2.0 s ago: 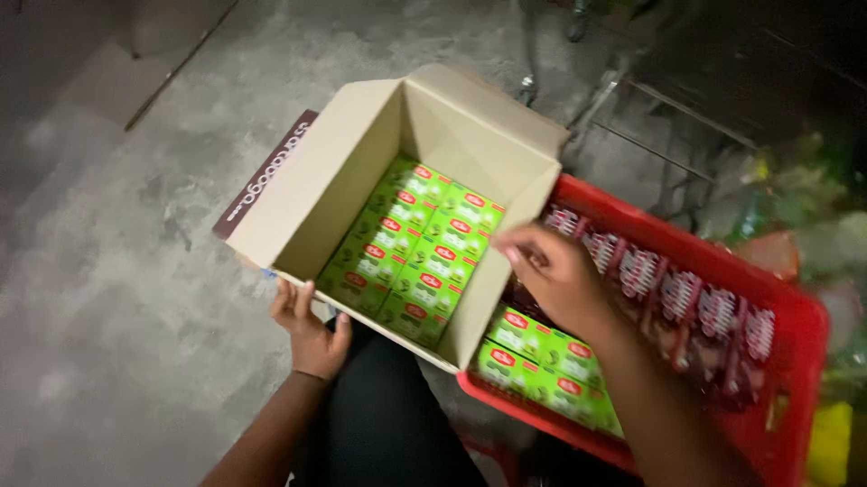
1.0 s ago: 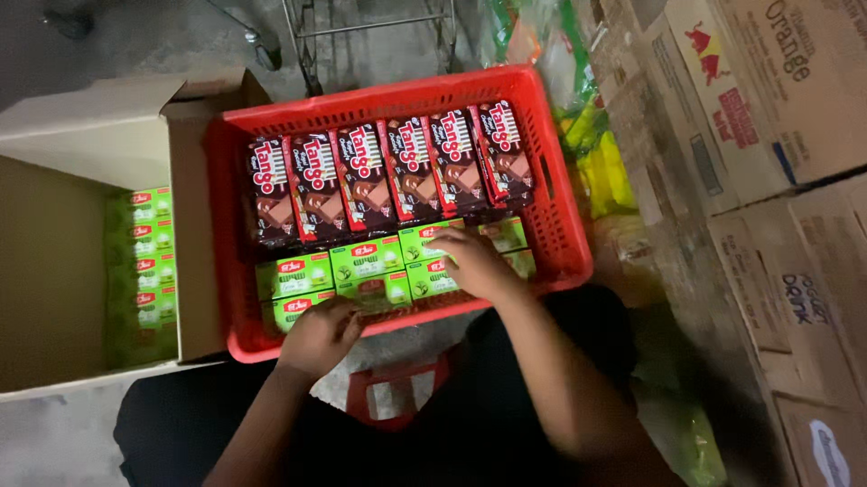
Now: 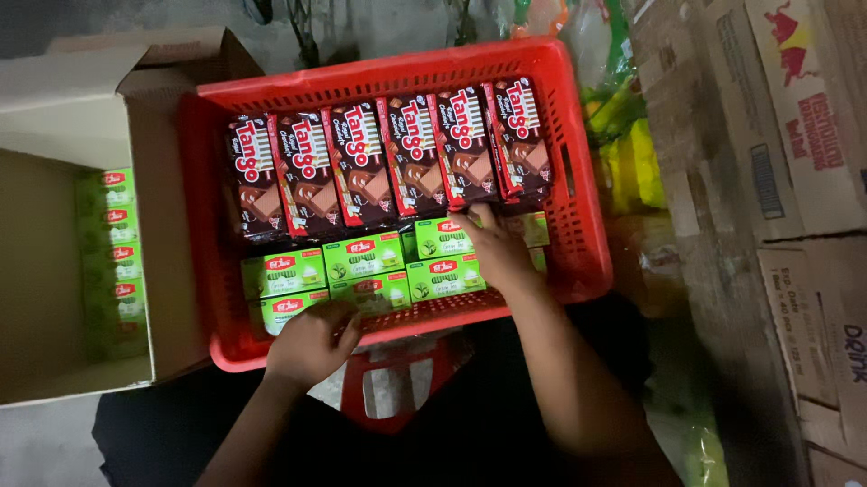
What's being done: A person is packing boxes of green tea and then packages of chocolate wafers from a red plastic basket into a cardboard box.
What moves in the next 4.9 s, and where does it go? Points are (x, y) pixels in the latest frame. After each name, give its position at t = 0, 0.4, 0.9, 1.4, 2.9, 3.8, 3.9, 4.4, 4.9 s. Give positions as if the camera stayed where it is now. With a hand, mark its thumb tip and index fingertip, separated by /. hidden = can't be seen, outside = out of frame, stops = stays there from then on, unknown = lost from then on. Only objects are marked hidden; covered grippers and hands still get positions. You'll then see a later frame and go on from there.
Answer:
open cardboard box: (92, 223) (92, 223) (92, 223) (92, 223) (129, 250) (114, 253) (112, 252) (96, 251) (68, 246)
green tea box: (447, 237) (441, 246) (436, 219) (390, 268) (165, 329) (175, 340) (174, 339) (137, 341) (151, 339)
left hand: (355, 325)/(349, 327) (357, 328)/(352, 320) (355, 329)/(351, 322) (158, 410)/(150, 406) (90, 388)/(30, 386) (98, 389)/(34, 390) (104, 388)/(34, 391) (93, 385)/(30, 386) (87, 378)/(9, 382)
right hand: (491, 256)/(454, 219) (485, 266)/(453, 227) (464, 242)/(458, 193) (413, 287)/(402, 238) (188, 330)/(152, 319) (168, 331)/(158, 338) (169, 331)/(156, 338) (137, 322)/(88, 307) (253, 283)/(233, 264)

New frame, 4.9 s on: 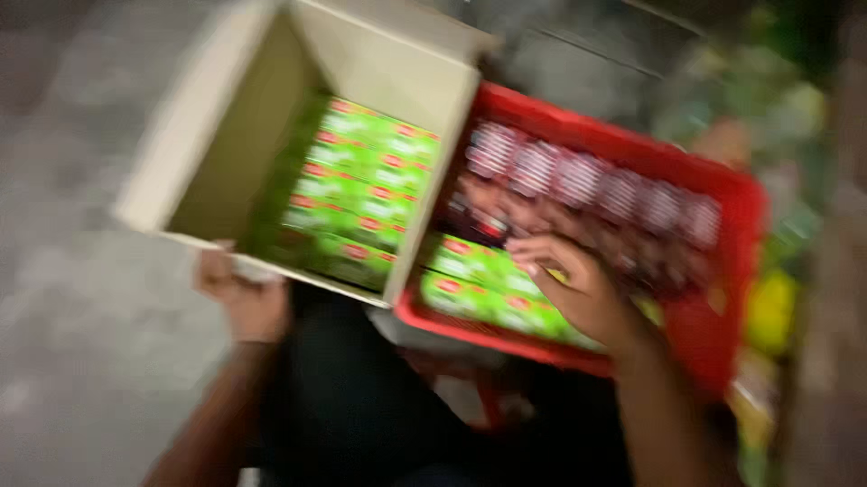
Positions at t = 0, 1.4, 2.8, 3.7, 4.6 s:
open cardboard box: (312, 149) (370, 155) (321, 162) (325, 164) (330, 168)
green tea box: (580, 331) (597, 307) (302, 177) (275, 243) (272, 240)
left hand: (279, 268)/(230, 243) (550, 329)/(547, 314) (285, 276)/(225, 248) (285, 280)/(239, 255) (287, 284)/(238, 260)
right hand: (532, 265)/(513, 241) (608, 343)/(614, 304) (319, 210)/(327, 154) (322, 240)/(292, 218) (336, 242)/(283, 216)

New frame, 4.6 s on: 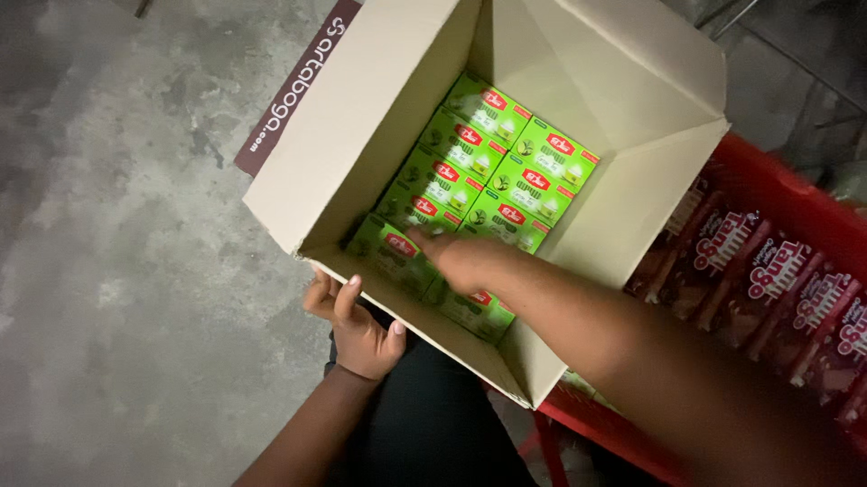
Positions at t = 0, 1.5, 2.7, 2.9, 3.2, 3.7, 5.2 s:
open cardboard box: (481, 189) (467, 150) (467, 150) (467, 150) (467, 150) (467, 150) (471, 184)
green tea box: (687, 383) (687, 383) (679, 372) (681, 376) (709, 404) (769, 457) (482, 266)
left hand: (405, 321)/(360, 281) (552, 467)/(546, 466) (641, 438)/(616, 421) (637, 435)/(618, 418) (640, 436)/(618, 415) (619, 486)/outside (402, 319)/(345, 273)
right hand: (467, 282)/(411, 229) outside (681, 407)/(682, 376) (685, 402)/(702, 360) (707, 436)/(720, 390) outside/(808, 449) (502, 264)/(461, 229)

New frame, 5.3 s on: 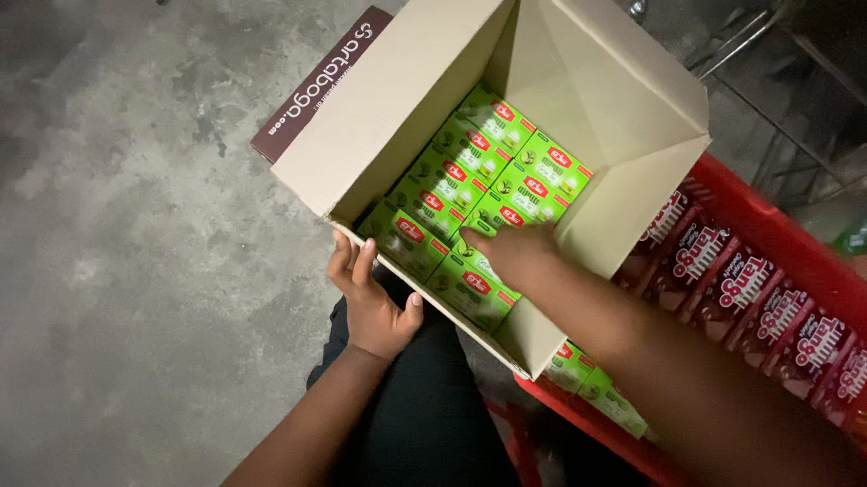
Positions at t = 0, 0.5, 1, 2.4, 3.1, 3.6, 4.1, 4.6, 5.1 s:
green tea box: (616, 405) hidden hidden (609, 374) (722, 430) (608, 216) (462, 161) (423, 210) (426, 202)
left hand: (421, 292)/(374, 244) (424, 293)/(374, 242) (409, 286)/(357, 238) (621, 420)/(597, 393) (597, 485)/(583, 462) (421, 255)/(387, 253) (420, 277)/(382, 275) (418, 276)/(382, 278) (402, 272)/(370, 242)
right hand: (515, 260)/(468, 225) (503, 259)/(448, 231) (601, 375)/(583, 371) (627, 418)/(643, 380) (729, 481)/(768, 427) (607, 290)/(665, 213) (449, 203)/(489, 163) (443, 234)/(441, 179) (474, 230)/(433, 189)

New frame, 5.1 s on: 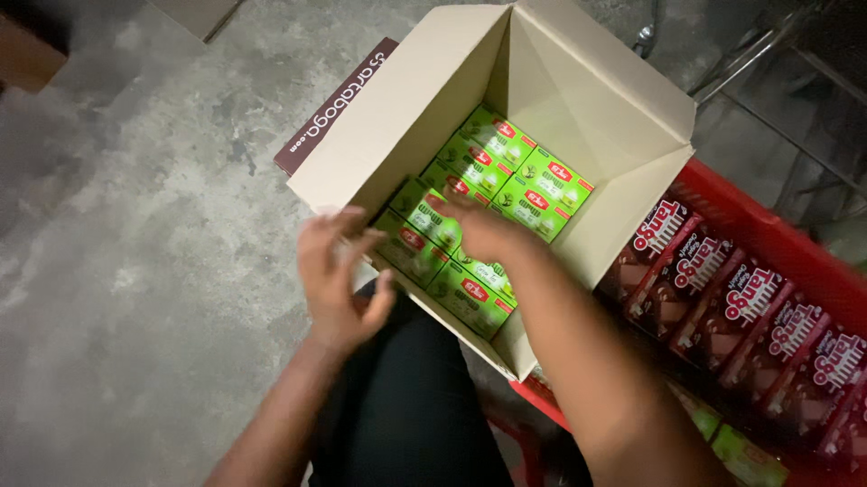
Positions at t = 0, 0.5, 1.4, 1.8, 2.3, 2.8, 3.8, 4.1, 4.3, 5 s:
green tea box: (583, 333) (583, 333) (583, 333) (583, 333) (583, 333) (579, 333) (697, 454) (653, 402) (587, 302) (511, 228)
left hand: (393, 271)/(364, 242) (359, 263)/(337, 221) (364, 253)/(339, 216) (403, 309)/(375, 281) (545, 429)/(542, 416) (552, 428)/(542, 420) (463, 390)/(457, 380) (378, 271)/(336, 244) (392, 276)/(333, 235) (409, 281)/(339, 226)
right hand: (471, 239)/(434, 200) (478, 234)/(440, 195) (646, 347)/(625, 312) outside/(702, 477) (664, 432)/(658, 412) (616, 384)/(588, 349) (726, 480)/(760, 422) (671, 444)/(720, 344) (584, 343)/(665, 242) (519, 253)/(483, 210)

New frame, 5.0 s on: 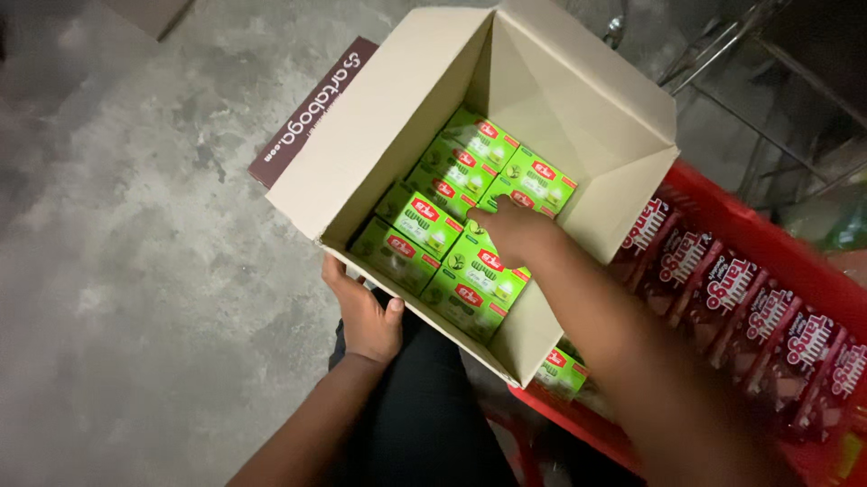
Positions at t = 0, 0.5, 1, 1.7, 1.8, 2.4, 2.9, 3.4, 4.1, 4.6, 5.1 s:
open cardboard box: (471, 192) (470, 192) (478, 193) (479, 192) (479, 194) (497, 207) (519, 214) (519, 214) (519, 214) (469, 194) (466, 199)
green tea box: (501, 230) hidden hidden (498, 235) (498, 236) (517, 247) stops
green tea box: (561, 369) (561, 369) (561, 369) (561, 369) (561, 369) (561, 369) (561, 369) (559, 373) (649, 409) (676, 402) (484, 184)
left hand: (407, 296)/(327, 241) (402, 295)/(324, 239) (405, 298)/(327, 239) (407, 303)/(335, 240) (407, 298)/(333, 238) (398, 289)/(327, 244) (469, 405)/(472, 406) (539, 450)/(555, 433) (536, 449)/(548, 442) (375, 281)/(329, 257) (371, 288)/(328, 245)
right hand: (511, 255)/(472, 212) (472, 214)/(413, 201) (475, 239)/(415, 230) (507, 233)/(489, 197) (506, 231)/(489, 195) (607, 429)/(587, 426) (625, 422)/(620, 417) (564, 404)/(552, 373) (649, 447)/(676, 406) (715, 445)/(732, 383) (496, 212)/(539, 161)

